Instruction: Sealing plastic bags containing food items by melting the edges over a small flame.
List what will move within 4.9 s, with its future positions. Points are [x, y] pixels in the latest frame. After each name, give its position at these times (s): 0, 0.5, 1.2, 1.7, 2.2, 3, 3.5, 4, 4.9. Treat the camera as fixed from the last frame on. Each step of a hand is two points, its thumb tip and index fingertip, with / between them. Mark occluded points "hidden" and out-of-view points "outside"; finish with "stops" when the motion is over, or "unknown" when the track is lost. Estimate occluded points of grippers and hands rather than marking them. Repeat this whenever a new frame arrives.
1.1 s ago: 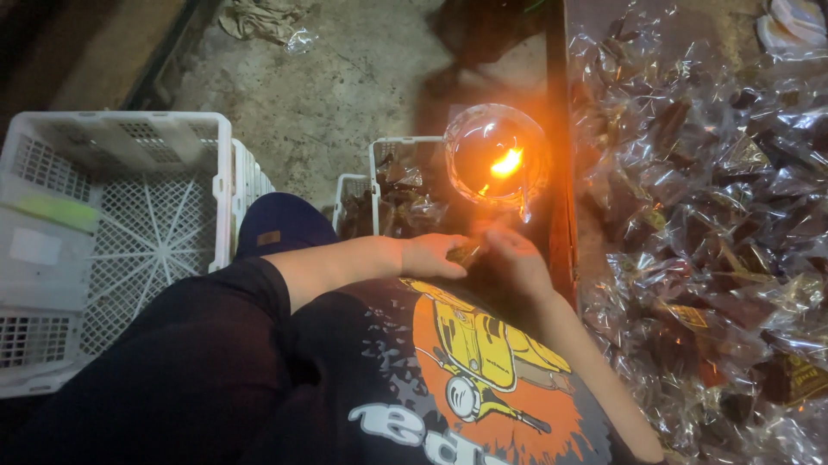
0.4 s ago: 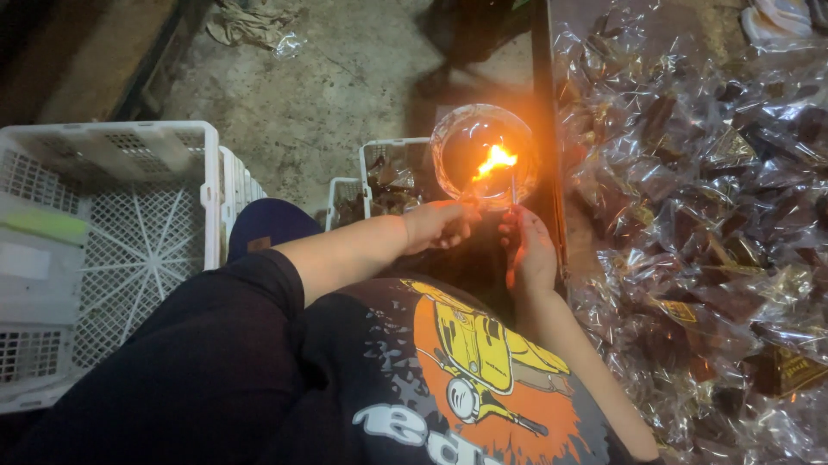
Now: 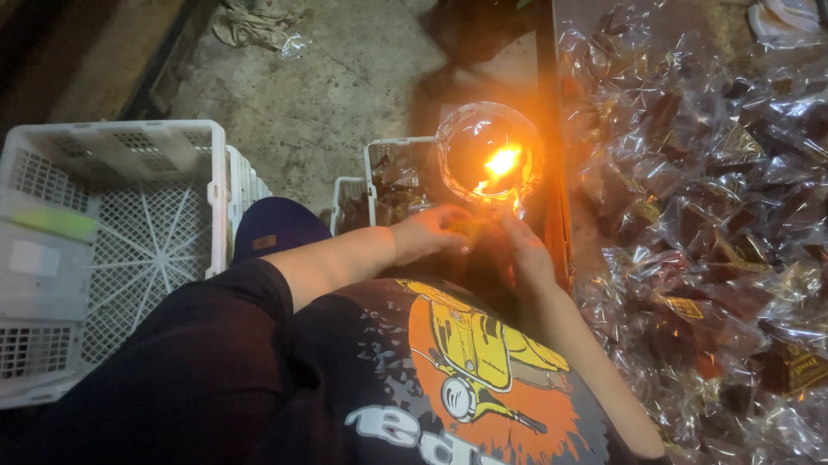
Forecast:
clear plastic bag of brown food: [474, 227] [460, 257] hidden hidden hidden hidden hidden hidden hidden
clear plastic bag of brown food: hidden hidden hidden [599, 183] [600, 179] [485, 221] [463, 223] [464, 233] [492, 211]
left hand: [473, 242]/[470, 214] [457, 244]/[462, 239] [442, 242]/[436, 235] [438, 241]/[434, 234] [438, 241]/[434, 235] [458, 228]/[459, 216] [447, 213]/[442, 203] [463, 264]/[459, 246] [477, 222]/[475, 226]
right hand: [516, 224]/[510, 229] [500, 211]/[494, 221] [585, 193]/[647, 194] [599, 195]/[615, 188] [593, 191]/[607, 186] [494, 224]/[523, 183] [475, 223]/[482, 229] [525, 198]/[513, 202] [513, 205]/[504, 206]

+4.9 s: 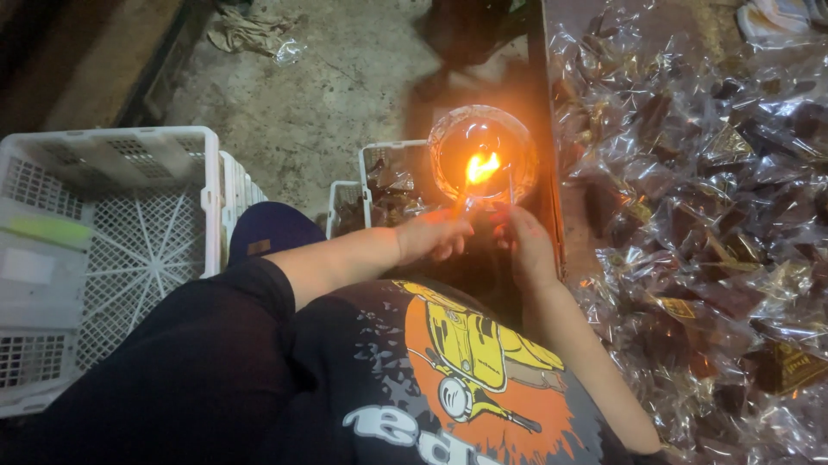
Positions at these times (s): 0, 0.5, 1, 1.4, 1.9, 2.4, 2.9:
clear plastic bag of brown food: [485, 214] [457, 227] hidden hidden hidden hidden hidden
clear plastic bag of brown food: [634, 211] [634, 211] [634, 211] [634, 211] [615, 173] [458, 223] [448, 225]
left hand: [471, 225]/[469, 229] [447, 239]/[464, 200] [430, 258]/[439, 209] [436, 256]/[441, 229] [442, 253]/[446, 230] [439, 212]/[443, 198] [443, 224]/[441, 193]
right hand: [506, 208]/[497, 209] [486, 225]/[494, 233] [580, 200]/[610, 194] [571, 207]/[594, 198] [618, 205]/[626, 207] [494, 222]/[495, 225] [489, 237]/[481, 231]

